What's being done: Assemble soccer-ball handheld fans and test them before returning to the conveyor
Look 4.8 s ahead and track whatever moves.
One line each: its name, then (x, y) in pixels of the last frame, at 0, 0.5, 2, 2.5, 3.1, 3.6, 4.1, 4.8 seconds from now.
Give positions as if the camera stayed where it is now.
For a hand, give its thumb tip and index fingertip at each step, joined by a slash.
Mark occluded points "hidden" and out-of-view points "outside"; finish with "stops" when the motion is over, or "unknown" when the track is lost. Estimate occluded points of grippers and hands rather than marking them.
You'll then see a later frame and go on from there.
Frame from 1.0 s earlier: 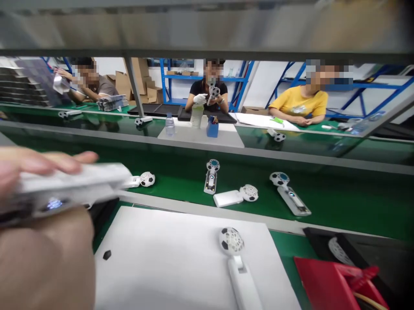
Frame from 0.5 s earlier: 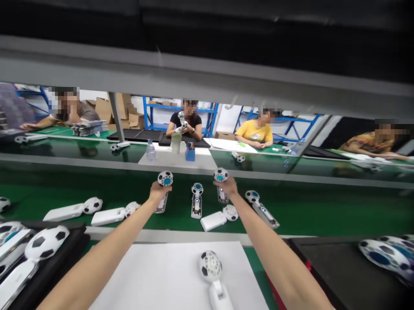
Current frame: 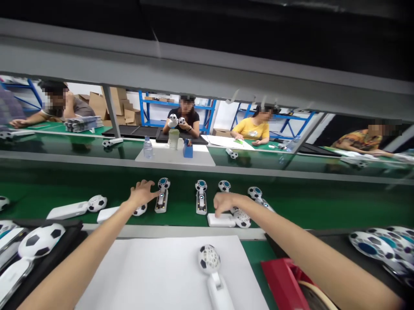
soccer-ball handheld fan: (118, 213) (130, 199) (124, 175) (159, 195) (163, 197) (163, 200) (160, 201) (146, 211)
soccer-ball handheld fan: (228, 220) (231, 192) (199, 192) (203, 200) (197, 199) stops
left hand: (156, 191)/(153, 185) (141, 193)/(139, 189) (145, 200)/(150, 183) (167, 217)/(171, 200) (172, 224)/(174, 198) (173, 216)/(172, 200) (170, 216)/(172, 198) (171, 217)/(168, 215)
right hand: (214, 203)/(216, 201) (219, 181)/(220, 178) (202, 201)/(193, 190) (201, 217)/(195, 195) (193, 216)/(192, 192) (196, 213)/(192, 193) (195, 211)/(194, 192) (198, 211)/(195, 194)

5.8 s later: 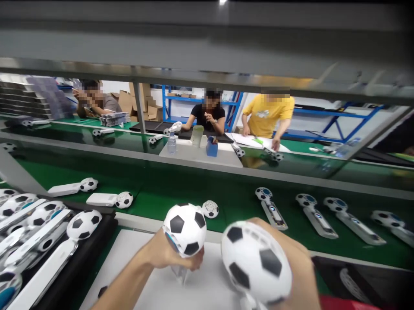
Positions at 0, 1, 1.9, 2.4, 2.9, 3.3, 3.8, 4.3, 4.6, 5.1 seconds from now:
soccer-ball handheld fan: (184, 241) (193, 204) (257, 219) stops
soccer-ball handheld fan: hidden (262, 206) (303, 223) stops
soccer-ball handheld fan: (204, 209) (204, 209) (229, 217) (235, 211) (237, 248) (197, 221) (204, 211) (205, 214) (206, 212) (206, 210)
soccer-ball handheld fan: (247, 286) (247, 286) (251, 305) outside (309, 263) (258, 216) (253, 208) (249, 207) (252, 205) (247, 202)
left hand: (199, 265)/(196, 257) (190, 191)/(188, 192) (231, 216)/(228, 204) (240, 211)/(237, 209) (212, 246)/(217, 215) (184, 227)/(198, 191) (213, 237)/(210, 203) (211, 237)/(209, 203) (211, 234)/(209, 204) (205, 223)/(207, 203)
right hand: (240, 245)/(243, 239) (241, 189)/(241, 191) outside/(251, 296) outside (311, 266)/(281, 228) (263, 223)/(240, 190) (252, 221)/(252, 183) (249, 219)/(250, 183) (250, 219)/(249, 182) (246, 223)/(244, 182)

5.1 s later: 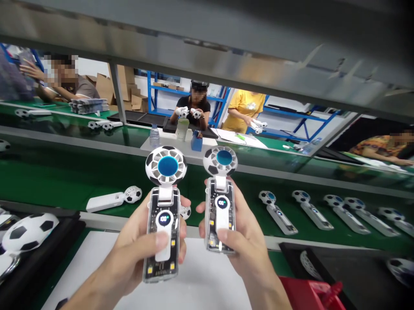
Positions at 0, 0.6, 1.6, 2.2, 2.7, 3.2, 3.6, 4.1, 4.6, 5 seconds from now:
soccer-ball handheld fan: (164, 215) (158, 217) (149, 192) (168, 175) (179, 201) (223, 210) stops
soccer-ball handheld fan: (221, 200) (215, 196) hidden (284, 202) stops
soccer-ball handheld fan: (184, 212) (184, 212) (184, 212) (184, 212) (269, 221) hidden hidden hidden hidden hidden
soccer-ball handheld fan: (115, 199) (115, 199) (115, 199) (115, 199) (115, 199) (182, 247) (226, 239) hidden hidden (220, 189)
left hand: (172, 225)/(180, 201) (169, 203)/(177, 207) (159, 185)/(150, 186) (170, 165)/(168, 165) (177, 185)/(173, 181) (146, 242)/(163, 224) (176, 224)/(177, 221) (214, 226)/(215, 205) (177, 228)/(190, 213) (179, 213)/(177, 187)

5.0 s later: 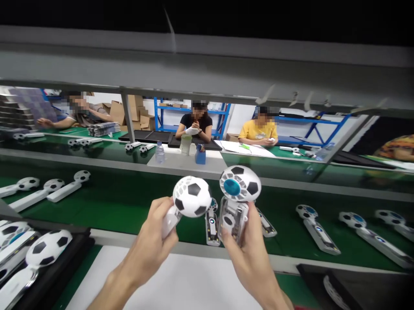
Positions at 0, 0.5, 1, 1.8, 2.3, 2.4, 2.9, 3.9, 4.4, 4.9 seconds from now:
soccer-ball handheld fan: (235, 208) (224, 228) (223, 228) (225, 231) (239, 235) (239, 236) (243, 232) (239, 231) (231, 230) (232, 238)
soccer-ball handheld fan: (183, 207) (184, 227) (184, 228) (182, 226) (186, 226) (186, 227) (180, 235) (178, 231) (160, 222) (147, 216)
left hand: (178, 230)/(175, 203) (191, 248)/(190, 216) (194, 244)/(190, 216) (192, 243)/(189, 215) (197, 254)/(195, 217) (197, 253)/(195, 217) (184, 228)/(183, 223) (186, 227)/(184, 218) unknown
right hand: (225, 224)/(241, 196) (220, 243)/(214, 211) (219, 243)/(219, 206) (218, 244)/(219, 204) (235, 232)/(223, 224) (233, 231)/(222, 225) (234, 233)/(228, 220) (234, 230)/(229, 220) (248, 249)/(232, 214) (246, 282)/(231, 216)

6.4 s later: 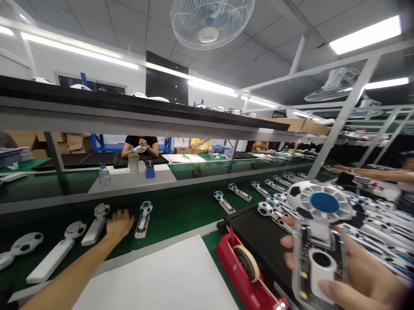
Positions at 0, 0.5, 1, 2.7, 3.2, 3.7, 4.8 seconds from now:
soccer-ball handheld fan: (319, 250) (313, 181) (307, 119) hidden hidden hidden hidden
soccer-ball handheld fan: (144, 220) (192, 205) (205, 200) stops
soccer-ball handheld fan: (96, 225) (96, 225) (96, 225) (62, 214) (92, 213) (112, 216) (118, 230)
soccer-ball handheld fan: (57, 252) (57, 252) hidden (110, 227) (135, 223) (133, 282) hidden
left hand: (132, 217)/(127, 216) (193, 209)/(189, 207) (198, 209)/(194, 206) (83, 216)/(71, 204) (104, 234)/(113, 202) (119, 234)/(127, 207) (129, 223)/(116, 204)

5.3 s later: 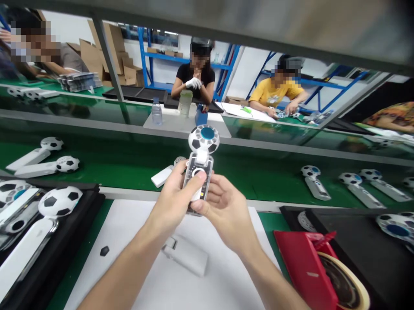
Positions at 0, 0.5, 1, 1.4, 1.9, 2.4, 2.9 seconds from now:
soccer-ball handheld fan: (199, 170) (180, 170) (188, 174) (192, 168) (184, 163) (189, 167) (194, 172)
soccer-ball handheld fan: (184, 254) (182, 251) (180, 249) (224, 211) (259, 181) (270, 175) (284, 176)
left hand: (206, 170)/(201, 164) (178, 161)/(187, 163) (184, 164)/(202, 170) (199, 185)/(197, 143) (199, 182)/(177, 135) (205, 180)/(183, 142) (211, 183)/(196, 162)

